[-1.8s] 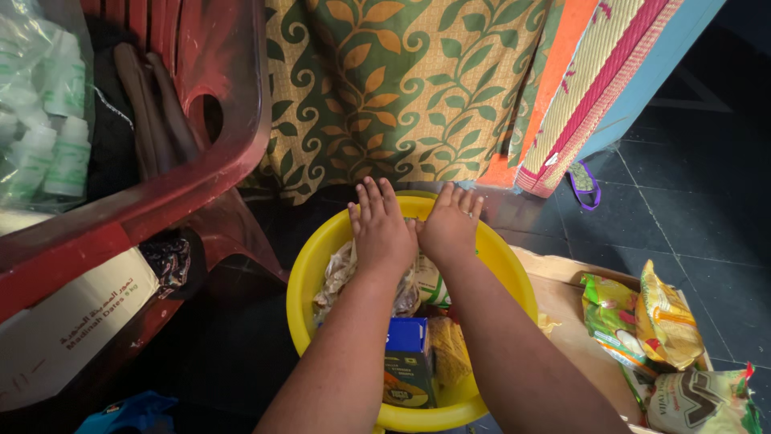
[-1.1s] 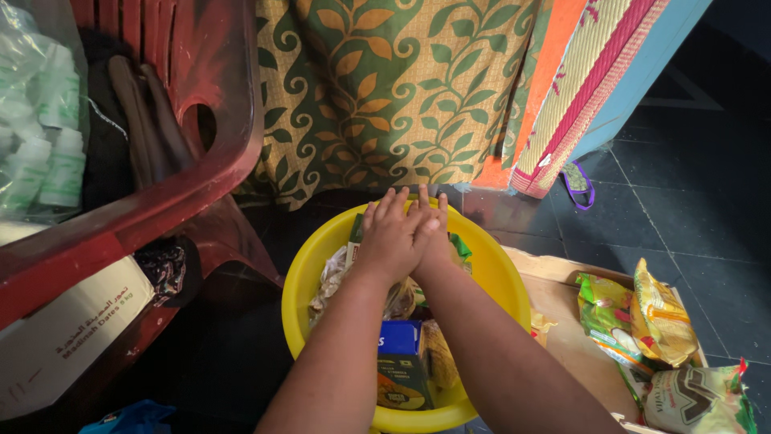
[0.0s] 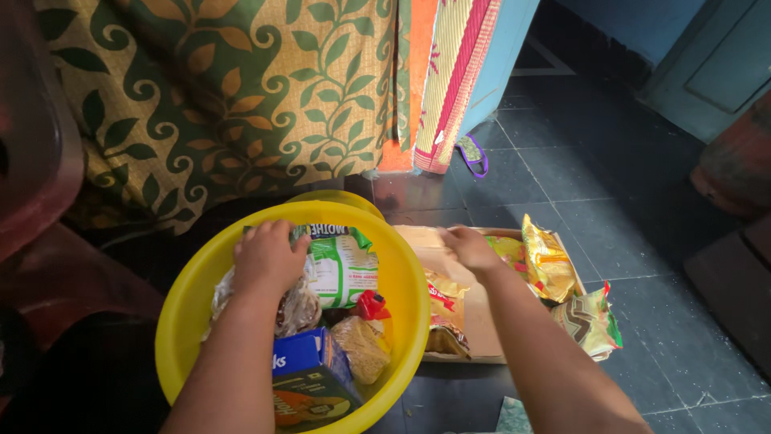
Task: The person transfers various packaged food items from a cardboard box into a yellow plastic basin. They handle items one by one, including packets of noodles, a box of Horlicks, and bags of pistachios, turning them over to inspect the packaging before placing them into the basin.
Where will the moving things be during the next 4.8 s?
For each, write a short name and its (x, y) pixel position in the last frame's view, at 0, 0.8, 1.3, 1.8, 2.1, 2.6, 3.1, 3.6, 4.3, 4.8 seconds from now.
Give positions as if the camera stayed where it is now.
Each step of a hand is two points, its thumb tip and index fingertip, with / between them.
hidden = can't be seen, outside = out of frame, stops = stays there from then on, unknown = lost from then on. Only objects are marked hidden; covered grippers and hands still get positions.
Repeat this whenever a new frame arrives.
tan wheat flour packet with red banner: (445, 313) (444, 304) (455, 286) (461, 291) (461, 290) (455, 288) (447, 298) (448, 291) (449, 298) (447, 299)
left hand: (306, 238)/(289, 227) (387, 218)/(381, 207) (391, 225)/(384, 216) (393, 228)/(385, 219) (399, 230)/(390, 220) (398, 227)/(389, 217) (398, 226)/(390, 216) (401, 228)/(394, 217) stops
right hand: (440, 232)/(441, 240) (448, 324)/(446, 317) (467, 303)/(470, 295) (421, 327)/(432, 303) (416, 333)/(430, 304) (456, 315)/(485, 313) (448, 303)/(457, 292) (415, 318)/(437, 283) (448, 304)/(456, 306) (449, 297)/(448, 304)

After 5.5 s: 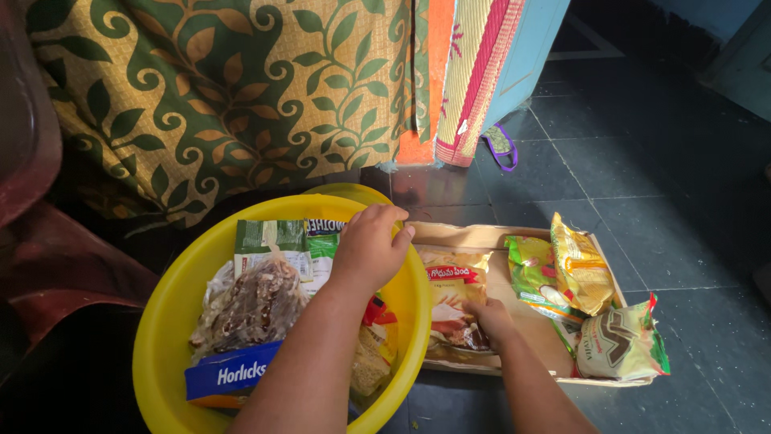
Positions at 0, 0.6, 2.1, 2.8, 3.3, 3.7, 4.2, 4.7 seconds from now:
tan wheat flour packet with red banner: (454, 301) (456, 305) (465, 203) (361, 206) (343, 209) (331, 228) (327, 252) (327, 273)
left hand: (409, 229)/(402, 215) (408, 227)/(401, 213) (381, 188)/(389, 172) (301, 166)/(301, 163) (302, 165)/(291, 163) (303, 187)/(258, 157) (305, 207)/(266, 178) (300, 207)/(276, 214)
right hand: (466, 303)/(462, 305) (465, 305)/(466, 321) (523, 218)/(508, 205) (436, 262)/(433, 236) (391, 295)/(393, 257) (372, 326)/(377, 288) (356, 342)/(360, 260) (365, 350)/(375, 309)

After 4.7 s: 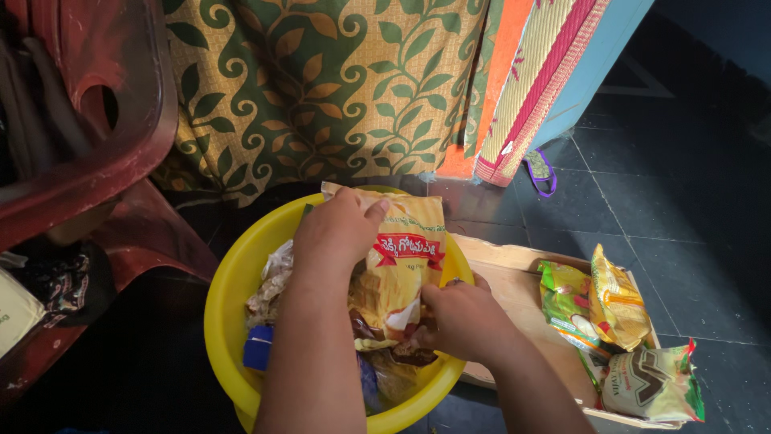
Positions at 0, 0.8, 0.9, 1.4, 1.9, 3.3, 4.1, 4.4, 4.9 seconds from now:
tan wheat flour packet with red banner: (395, 268) (394, 274) (393, 277) (394, 283) (398, 285) (364, 277) (363, 277) (383, 294) (383, 294)
left hand: (384, 203)/(355, 206) (390, 215)/(358, 210) (389, 217)/(355, 217) (390, 222)/(357, 218) (407, 232)/(373, 219) (457, 246)/(437, 218) (469, 228)/(449, 235) (505, 241)/(488, 188) (474, 245)/(468, 237)
right hand: (420, 346)/(432, 309) (413, 338)/(429, 310) (413, 340)/(430, 312) (411, 348)/(430, 317) (413, 348)/(427, 316) (415, 341)/(420, 307) (417, 341)/(419, 313) (513, 254)/(478, 244) (546, 265)/(529, 264)

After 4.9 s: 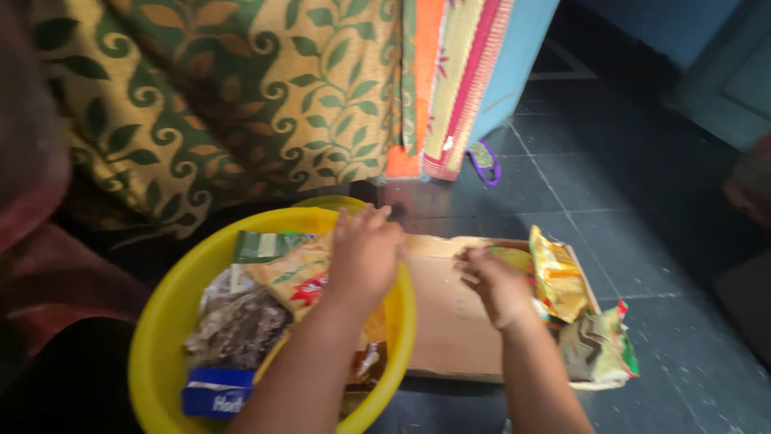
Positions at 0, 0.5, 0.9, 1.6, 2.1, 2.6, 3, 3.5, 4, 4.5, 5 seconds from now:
shiny golden wheat flour packet with red banner: (558, 276) (558, 276) (558, 276) (558, 276) (546, 271) (478, 284) (433, 297) (449, 297) (458, 295) (449, 296) (527, 198)
left hand: (402, 245)/(397, 238) (401, 239)/(386, 228) (405, 241)/(388, 226) (400, 241)/(383, 225) (396, 239)/(382, 223) (393, 238)/(377, 223) (383, 238)/(368, 222) (375, 237)/(362, 224) (373, 242)/(361, 225) (386, 234)/(377, 222) (348, 208)/(338, 196)
right hand: (479, 253)/(465, 254) (466, 323)/(492, 308) (496, 333)/(513, 305) (489, 277)/(510, 257) (534, 297)/(538, 290) (464, 303)/(463, 302) (442, 287)/(439, 285) (490, 303)/(491, 303) (456, 305)/(467, 307) (455, 303)/(464, 295) (528, 229)/(545, 198)

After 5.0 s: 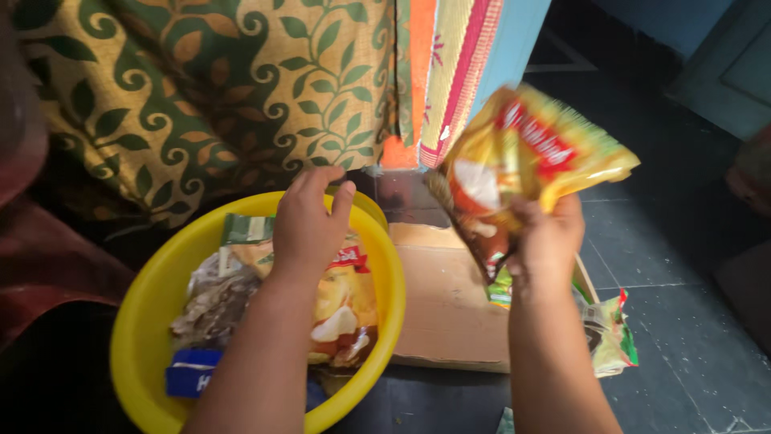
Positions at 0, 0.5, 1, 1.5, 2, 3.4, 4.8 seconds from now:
shiny golden wheat flour packet with red banner: (518, 175) (350, 179) (373, 183) (504, 250) (464, 296) (486, 267) (505, 256)
left hand: (347, 187)/(337, 176) (255, 155)/(263, 161) (261, 161)/(272, 163) (475, 197)/(460, 183) (456, 201)/(454, 199) (477, 253)/(471, 233) (465, 228)/(444, 192)
right hand: (520, 206)/(536, 176) (379, 206)/(389, 167) (410, 202)/(413, 180) (519, 260)/(522, 246) (486, 297)/(496, 291) (490, 252)/(493, 251) (562, 233)/(559, 235)

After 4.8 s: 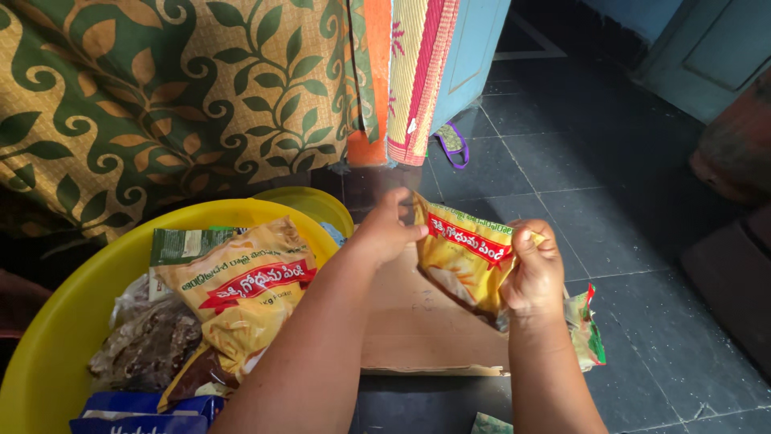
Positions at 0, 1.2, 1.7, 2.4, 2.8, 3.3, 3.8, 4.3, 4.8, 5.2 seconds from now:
shiny golden wheat flour packet with red banner: (467, 259) (430, 241) (426, 238) (416, 242) (413, 236) (400, 218) (420, 226) (461, 218) (451, 214) (447, 208)
left hand: (426, 229)/(403, 190) (422, 200)/(416, 203) (426, 198)/(420, 200) (423, 195)/(421, 198) (411, 185)/(411, 190) (398, 182)/(397, 189) (422, 199)/(420, 196) (437, 221)/(425, 216) (427, 203)/(418, 204) (424, 195)/(417, 192)
right hand: (526, 232)/(523, 234) (484, 240)/(527, 213) (476, 241)/(502, 204) (480, 247)/(484, 242) (453, 254)/(463, 250) (403, 262)/(431, 240) (408, 262)/(419, 239) (492, 259)/(474, 236) (464, 238)/(499, 202) (491, 236)/(515, 213)

